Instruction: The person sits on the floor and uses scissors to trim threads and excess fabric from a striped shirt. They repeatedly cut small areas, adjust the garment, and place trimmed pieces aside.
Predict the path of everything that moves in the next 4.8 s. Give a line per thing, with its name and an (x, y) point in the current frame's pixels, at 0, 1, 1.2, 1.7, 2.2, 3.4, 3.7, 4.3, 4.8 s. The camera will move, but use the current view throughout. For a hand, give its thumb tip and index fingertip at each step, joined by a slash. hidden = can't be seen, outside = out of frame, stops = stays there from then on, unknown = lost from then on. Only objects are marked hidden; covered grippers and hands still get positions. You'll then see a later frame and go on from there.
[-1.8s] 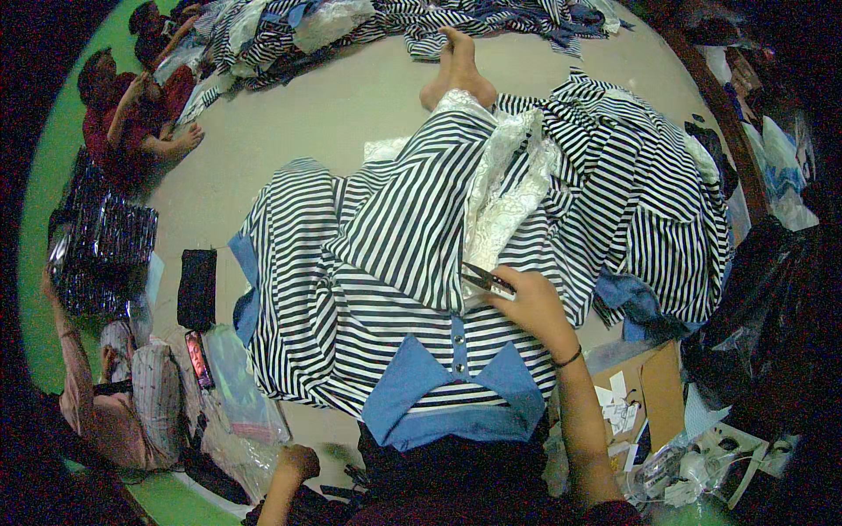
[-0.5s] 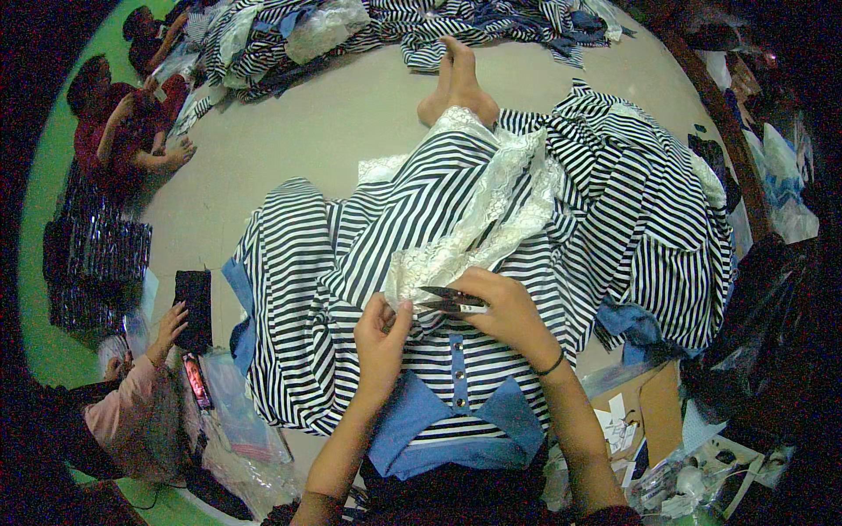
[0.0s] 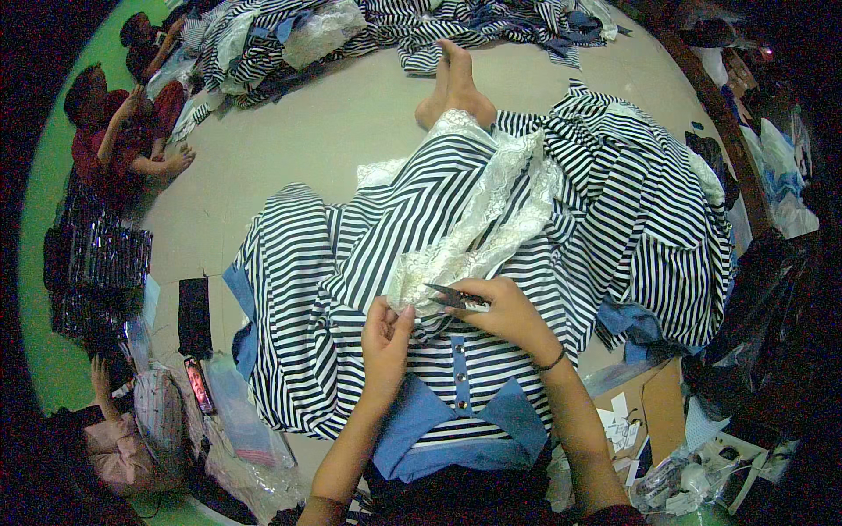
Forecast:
black thread snips: (458, 299) (452, 295) (452, 293) (475, 321) (479, 321) (458, 328) (455, 323) (452, 328) (433, 345)
striped shirt with blue collar and lace hem: (441, 322) (441, 319) (446, 327) (445, 314) (444, 315) (443, 309) (443, 302) (442, 306) (440, 313)
left hand: (411, 308)/(409, 298) (451, 324)/(436, 303) (444, 317)/(437, 308) (421, 309)/(423, 306) (421, 308)/(419, 317) (414, 317)/(417, 321) (414, 320)/(417, 324) (399, 321)/(400, 321) (389, 336)/(390, 336)
right hand: (456, 315)/(446, 292) (466, 315)/(457, 294) (455, 305)/(457, 285) (466, 337)/(486, 326) (471, 339)/(490, 326) (458, 347)/(478, 331) (455, 341)/(476, 330) (455, 347)/(475, 334) (440, 366)/(459, 350)

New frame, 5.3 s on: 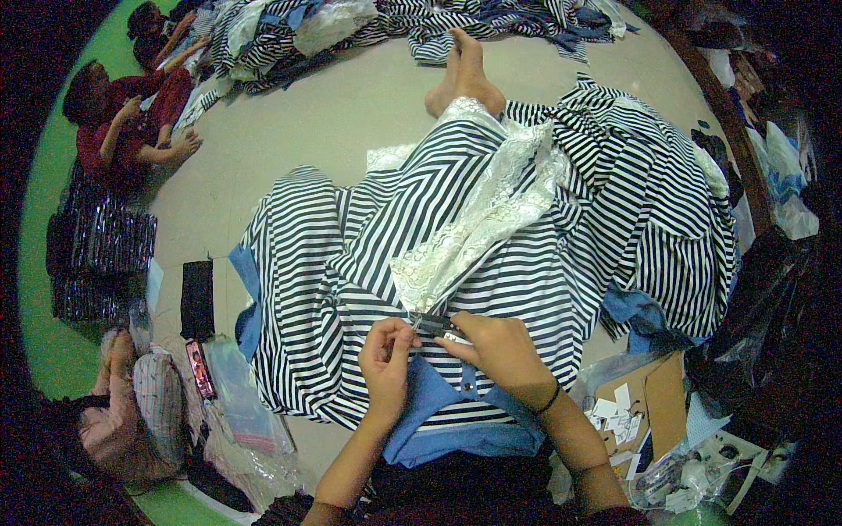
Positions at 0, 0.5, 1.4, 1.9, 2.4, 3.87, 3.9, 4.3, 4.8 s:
black thread snips: (438, 326) (547, 256) (618, 136) (588, 248) hidden (566, 398) stops
striped shirt with blue collar and lace hem: (447, 296) (446, 298) (463, 263) (458, 237) (463, 249) stops
left hand: (408, 328)/(408, 327) (350, 470)/(351, 467) (342, 222)/(338, 202) (444, 227)/(433, 188) (517, 338)/(514, 288) (518, 456)/(540, 420) (517, 461)/(540, 427) (508, 485)/(530, 465) (386, 451)/(409, 433)
right hand: (442, 345)/(457, 328) (529, 259)/(539, 247) (598, 126)/(590, 130) (579, 248)/(585, 241) (565, 394)/(578, 401) (608, 315)/(629, 288) (614, 312)/(636, 283) (647, 307)/(645, 276) (667, 314)/(661, 286)

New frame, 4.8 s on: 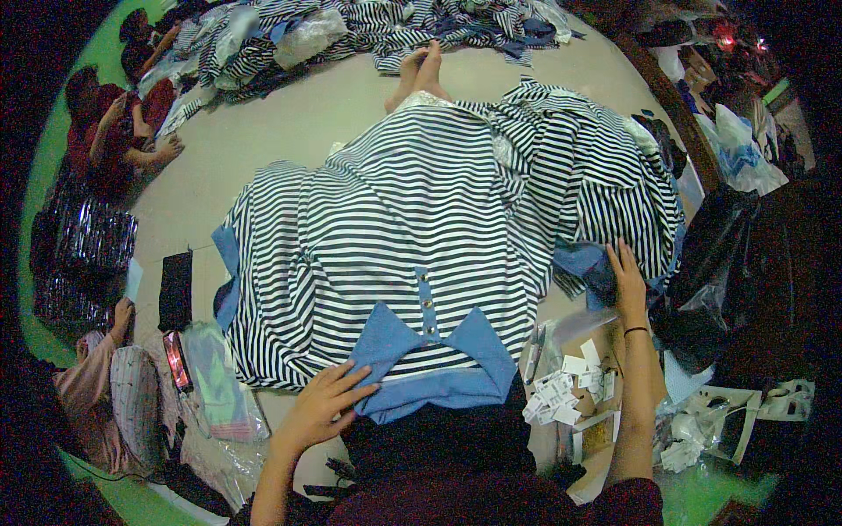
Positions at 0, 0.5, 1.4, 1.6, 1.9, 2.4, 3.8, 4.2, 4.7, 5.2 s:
striped shirt with blue collar and lace hem: (605, 191) (606, 206) (626, 173) (550, 183) (557, 95) (604, 47) (369, 203) (413, 182) (427, 203) (448, 230)
left hand: (359, 411)/(380, 387) (353, 406)/(369, 375) (672, 102)/(675, 63) (599, 49)/(604, 42) outside unknown
right hand: (622, 272)/(611, 245) (645, 272)/(636, 254) unknown

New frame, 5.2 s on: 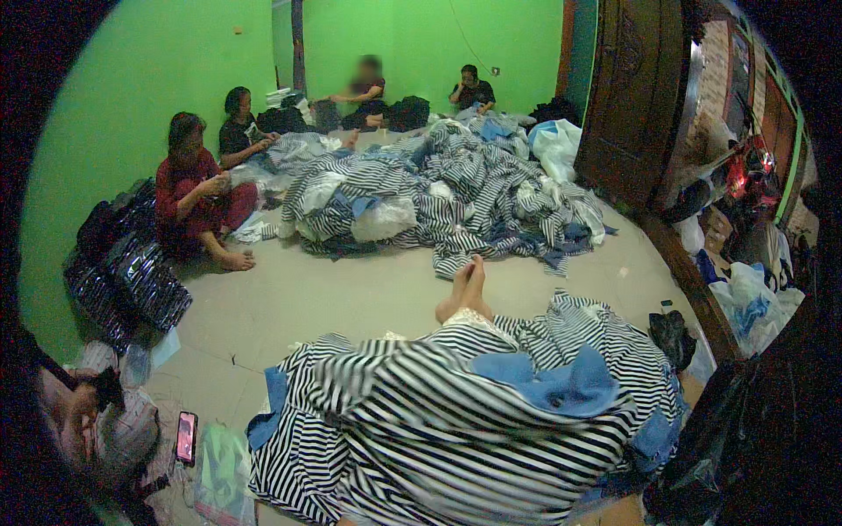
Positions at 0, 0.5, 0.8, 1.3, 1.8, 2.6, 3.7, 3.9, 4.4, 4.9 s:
striped shirt with blue collar and lace hem: (467, 427) (441, 427) (397, 421) (408, 438) (489, 454) (476, 495) outside outside (396, 372) (399, 397)
left hand: (481, 298)/(479, 262) (481, 297)/(480, 261) (487, 294)/(483, 259) (483, 297)/(481, 262) (479, 297)/(478, 264) (480, 298)/(478, 265) (477, 295)/(476, 270) (481, 296)/(478, 267) (492, 301)/(484, 268) (446, 347)/(455, 319)
right hand: (473, 297)/(479, 282) (480, 286)/(484, 274) (483, 281)/(487, 270) (483, 280)/(485, 270) (482, 284)/(483, 273) (467, 287)/(466, 278) (503, 520)/(500, 513) (510, 506)/(505, 500) (690, 355)/(684, 351) (672, 341)/(681, 328)

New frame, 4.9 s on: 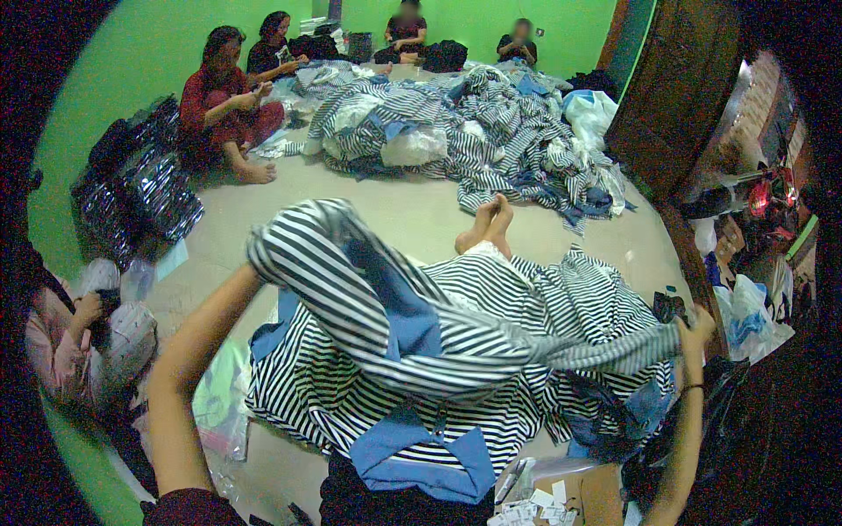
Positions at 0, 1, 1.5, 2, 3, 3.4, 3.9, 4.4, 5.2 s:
striped shirt with blue collar and lace hem: (414, 316) (527, 320) (655, 349) (594, 311) (599, 232) (630, 275) (543, 283) (512, 230) (455, 335)
left hand: (471, 270)/(484, 244) (107, 245)/(121, 253) (573, 321)/(605, 252) (510, 232)/(531, 210) (327, 31)/(331, 18) (522, 275)/(539, 229) (445, 107)/(456, 84) (297, 238)/(321, 201) (378, 410)/(377, 399)
right hand: (678, 315)/(688, 305) (655, 212)/(642, 207) (751, 349)/(704, 269) (762, 186)/(760, 171) (698, 109)/(691, 104) (717, 133)/(709, 124) (693, 139)/(687, 137) (659, 369)/(653, 356) (462, 449)/(468, 436)

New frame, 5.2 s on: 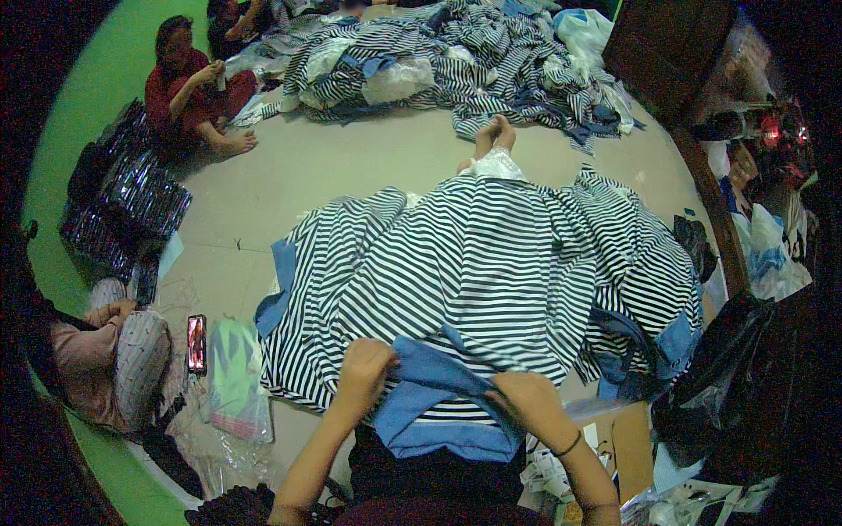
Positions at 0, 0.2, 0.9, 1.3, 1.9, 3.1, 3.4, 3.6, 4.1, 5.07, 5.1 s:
striped shirt with blue collar and lace hem: (467, 276) (470, 296) (462, 291) (475, 292) (470, 285) (479, 244) (480, 254) (480, 258) (467, 274) (458, 277) (458, 277)
left hand: (394, 370)/(392, 359) (381, 409)/(375, 396) (372, 410)/(380, 401) (372, 429)/(384, 421) (441, 195)/(436, 186) (445, 333)/(459, 297) (411, 380)/(422, 364) (387, 371)/(397, 364) (434, 368)/(435, 355) (443, 401)/(451, 384) (441, 401)/(450, 385)
right hand: (488, 403)/(494, 387) (496, 451)/(504, 442) (530, 396)/(528, 384) (526, 481)/(512, 476) (527, 204)/(531, 190) (495, 360)/(490, 317) (512, 395)/(505, 372) (547, 392)/(524, 376) (546, 415)/(561, 410) (475, 369)/(481, 362) (464, 364)/(474, 356)

